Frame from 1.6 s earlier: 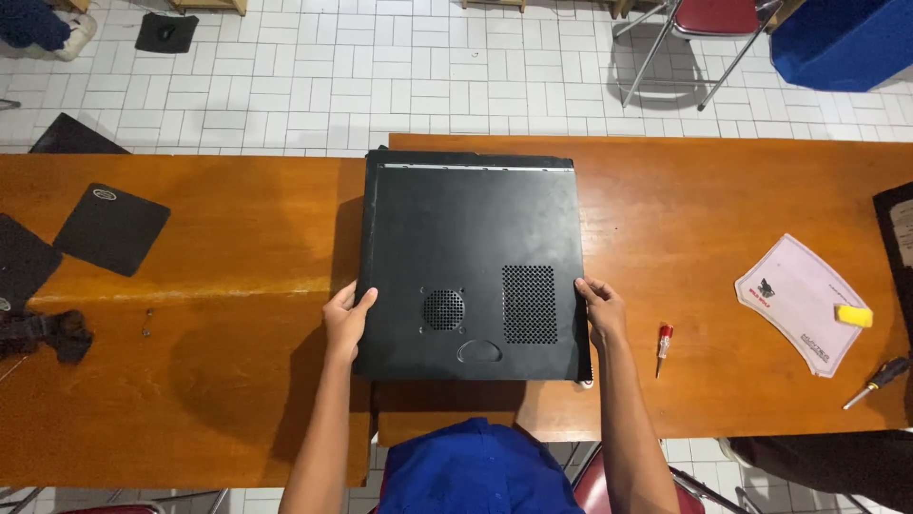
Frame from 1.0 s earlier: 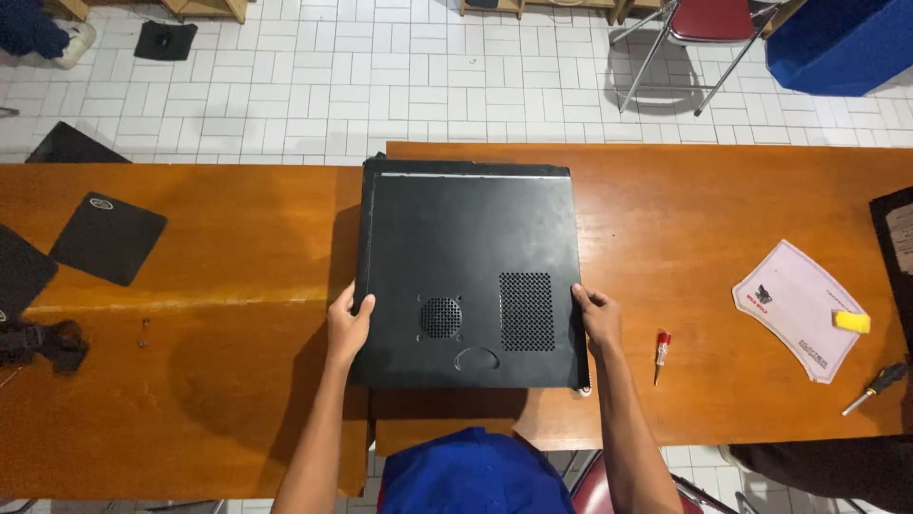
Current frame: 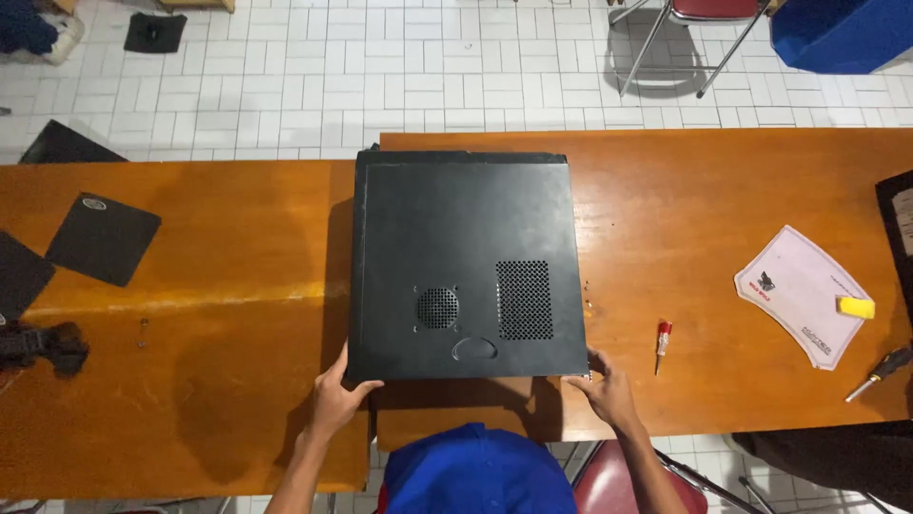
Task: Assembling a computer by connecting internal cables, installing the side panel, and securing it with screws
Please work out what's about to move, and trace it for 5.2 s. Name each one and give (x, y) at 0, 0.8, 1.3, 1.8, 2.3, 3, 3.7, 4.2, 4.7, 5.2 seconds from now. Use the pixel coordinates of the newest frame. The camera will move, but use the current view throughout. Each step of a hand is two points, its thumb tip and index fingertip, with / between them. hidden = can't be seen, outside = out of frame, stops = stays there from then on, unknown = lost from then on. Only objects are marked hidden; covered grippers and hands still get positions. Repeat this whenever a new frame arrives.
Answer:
black computer tower case: (465, 264) (465, 264) (470, 261) (467, 240) (473, 238) (481, 246) stops
black vented side panel: (469, 268) (471, 270) (477, 267) (475, 247) (482, 244) stops
small metal screw: hidden hidden hidden hidden hidden hidden (587, 287) (559, 377) (538, 382) (523, 375)
left hand: (381, 384)/(347, 338) (382, 383)/(370, 340) (387, 380)/(368, 338) (415, 308)/(388, 276) (420, 279)/(391, 249) (495, 314)/(480, 281) (491, 316)/(478, 282) (559, 385)/(563, 370) (537, 380)/(537, 379) (524, 376)/(523, 369)
right hand: (563, 379)/(579, 346) (570, 368)/(578, 341) (566, 367)/(577, 330) (587, 296)/(585, 300) (582, 288)/(581, 289) (596, 325)/(602, 322) (582, 286)/(586, 286) (562, 374)/(558, 373) (539, 382)/(533, 383) (579, 366)/(590, 355)

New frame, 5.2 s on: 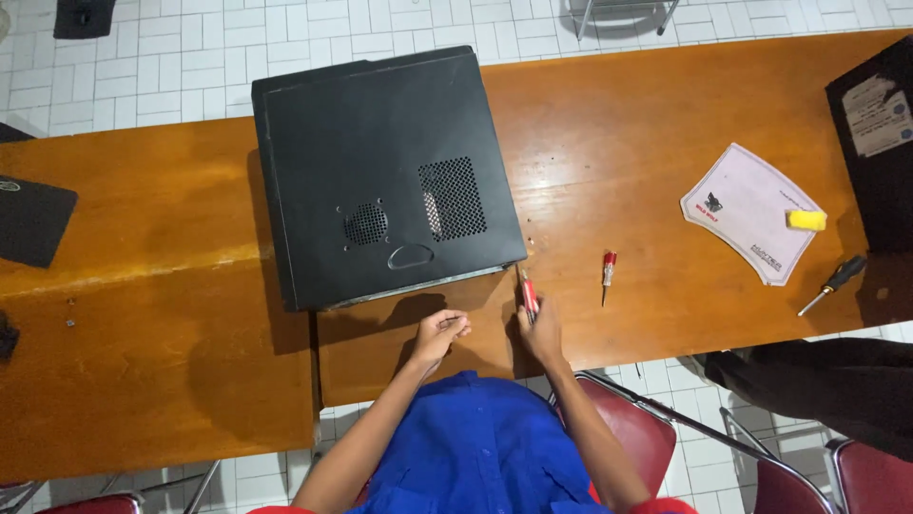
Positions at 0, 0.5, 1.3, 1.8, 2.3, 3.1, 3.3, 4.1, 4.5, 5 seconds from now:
large screwdriver with red-and-white flag handle: (528, 293) (538, 341) (534, 327) (524, 319) (520, 318) (521, 328) stops
small metal screw: (465, 318) (507, 295) (512, 277) (509, 270) stops
left hand: (466, 319)/(465, 313) (507, 297)/(508, 296) (512, 269)/(512, 270) (505, 267)/(511, 268) (505, 269)/(508, 269) (506, 269)/(510, 269) (508, 270)/(514, 273) (516, 278)/(510, 275) (515, 278)/(520, 276) (514, 278)/(520, 274)
right hand: (522, 305)/(535, 294) (530, 359)/(543, 342) (525, 343)/(535, 331) (519, 338)/(527, 325) (518, 338)/(518, 329) (532, 328)/(505, 329) (534, 327)/(505, 345) (528, 335)/(520, 333) (543, 330)/(520, 344) (532, 345)/(512, 359)

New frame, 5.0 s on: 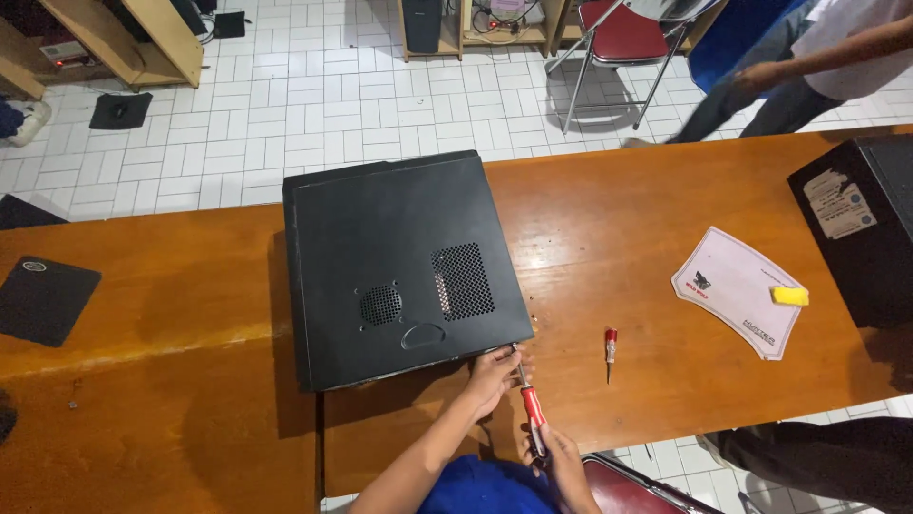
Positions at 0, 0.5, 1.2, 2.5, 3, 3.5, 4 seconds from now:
right hand: (542, 424)/(522, 439) (545, 425)/(532, 436) (553, 415)/(522, 431) (525, 426)/(533, 421) (530, 426)/(536, 415) (532, 425)/(530, 417) (551, 415)/(521, 427)

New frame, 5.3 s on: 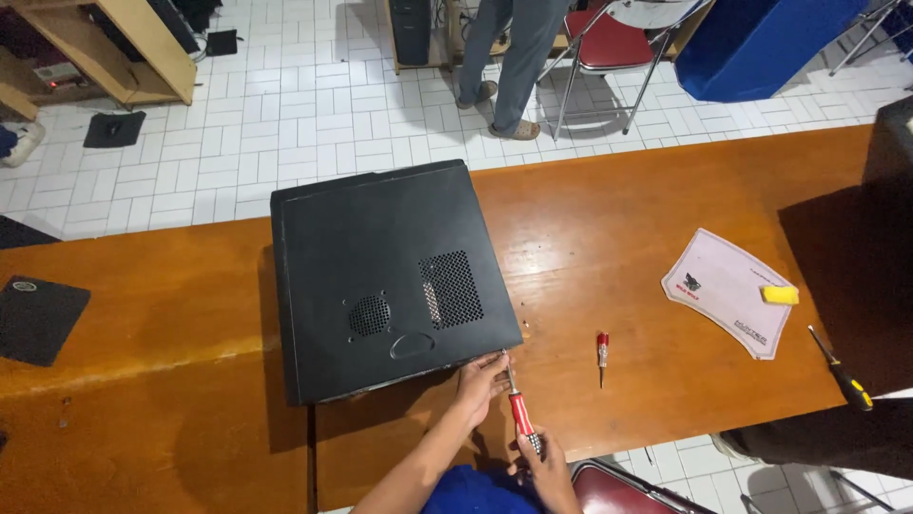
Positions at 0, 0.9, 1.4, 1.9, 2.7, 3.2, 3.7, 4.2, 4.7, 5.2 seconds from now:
large screwdriver with red-and-white flag handle: (519, 410) (513, 403) (554, 346) (527, 301) (496, 440) (398, 472) (370, 458) (354, 459) (351, 467) (340, 471)
small metal screw: hidden hidden (525, 323) (521, 302) (478, 415) (378, 443) (349, 431) (343, 426) (342, 399) (335, 401)
left hand: (509, 359)/(508, 355) (506, 358)/(503, 357) (452, 405)/(454, 398) (424, 429)/(429, 425) (476, 418)/(477, 411) (367, 446)/(369, 444) (341, 428)/(344, 423) (340, 420)/(342, 416) (335, 396)/(342, 397) (334, 395)/(338, 398)
right hand: (520, 438)/(519, 432) (499, 395)/(499, 389) (531, 338)/(543, 350) (523, 299)/(528, 307) (474, 419)/(477, 419) (385, 439)/(372, 448) (357, 455)/(353, 451) (345, 459)/(353, 455) (334, 437)/(343, 443) (321, 435)/(326, 442)

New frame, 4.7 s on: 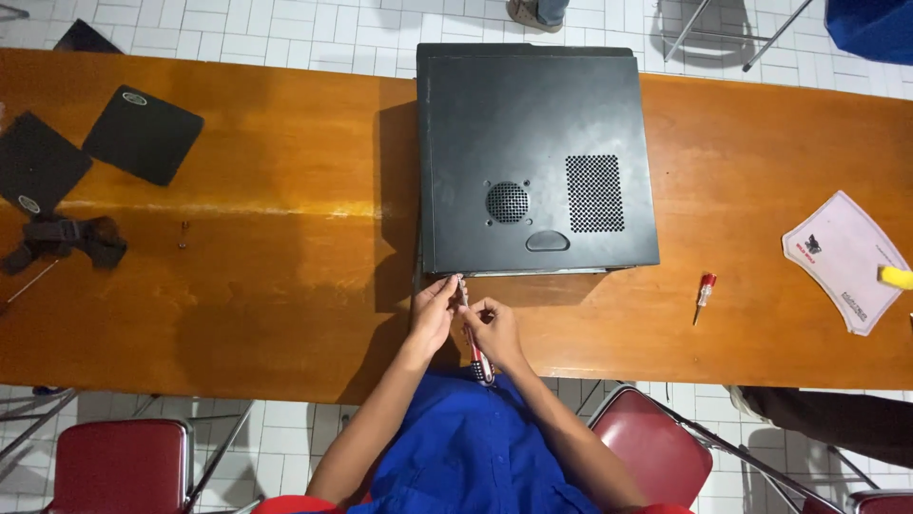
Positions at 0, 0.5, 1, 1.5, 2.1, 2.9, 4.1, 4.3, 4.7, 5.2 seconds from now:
right hand: (461, 309)/(467, 317) (453, 305)/(456, 312) (456, 298)/(449, 309) (446, 303)/(444, 307) (446, 299)/(451, 309) (450, 300)/(449, 308) (446, 318)/(459, 317) (452, 321)/(460, 327) (451, 317)/(462, 318) (458, 314)/(458, 315)

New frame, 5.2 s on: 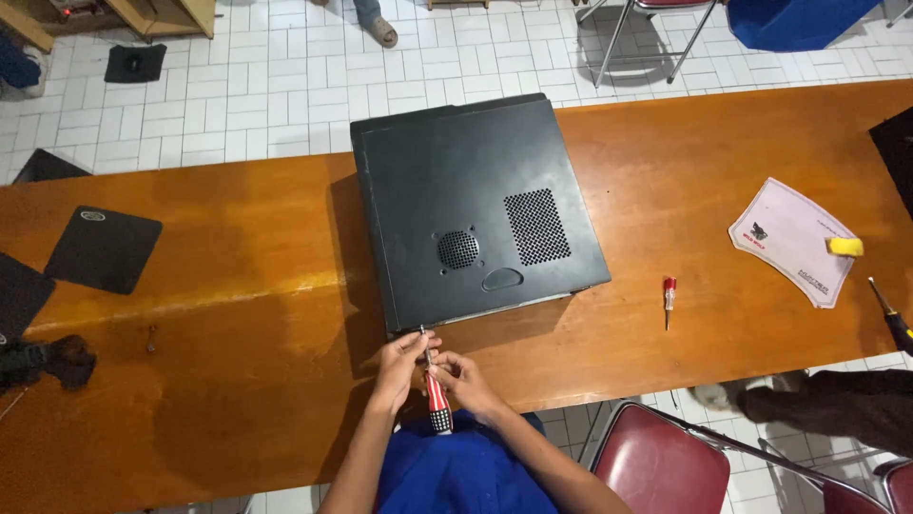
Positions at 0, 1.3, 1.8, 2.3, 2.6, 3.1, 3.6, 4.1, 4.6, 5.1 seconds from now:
black computer tower case: (475, 213) (475, 213) (475, 213) (473, 209) (476, 210) (475, 214) (475, 217) (417, 203) (442, 173) (482, 181)
black vented side panel: (479, 216) (479, 216) (479, 216) (477, 211) (481, 212) (480, 216) (481, 219) (443, 208) (492, 185) (541, 202)
large screwdriver with red-and-white flag handle: (434, 385) (430, 388) (504, 375) (605, 345) (619, 340) stops
left hand: (427, 336)/(434, 331) (424, 342)/(437, 338) (411, 350)/(417, 350) (386, 285)/(375, 277) (385, 284)/(375, 285) (380, 284)/(388, 295) (362, 228)/(370, 246) (308, 250)/(304, 259) (394, 172)/(347, 180) (452, 173)/(398, 168)
right hand: (430, 368)/(430, 369) (425, 372)/(429, 368) (519, 371)/(509, 357) (600, 291)/(605, 297) (589, 218)/(586, 232) (581, 221)/(581, 232) (578, 235)/(569, 241) (533, 264)/(527, 265) (508, 266)/(505, 287) (515, 255)/(495, 281)

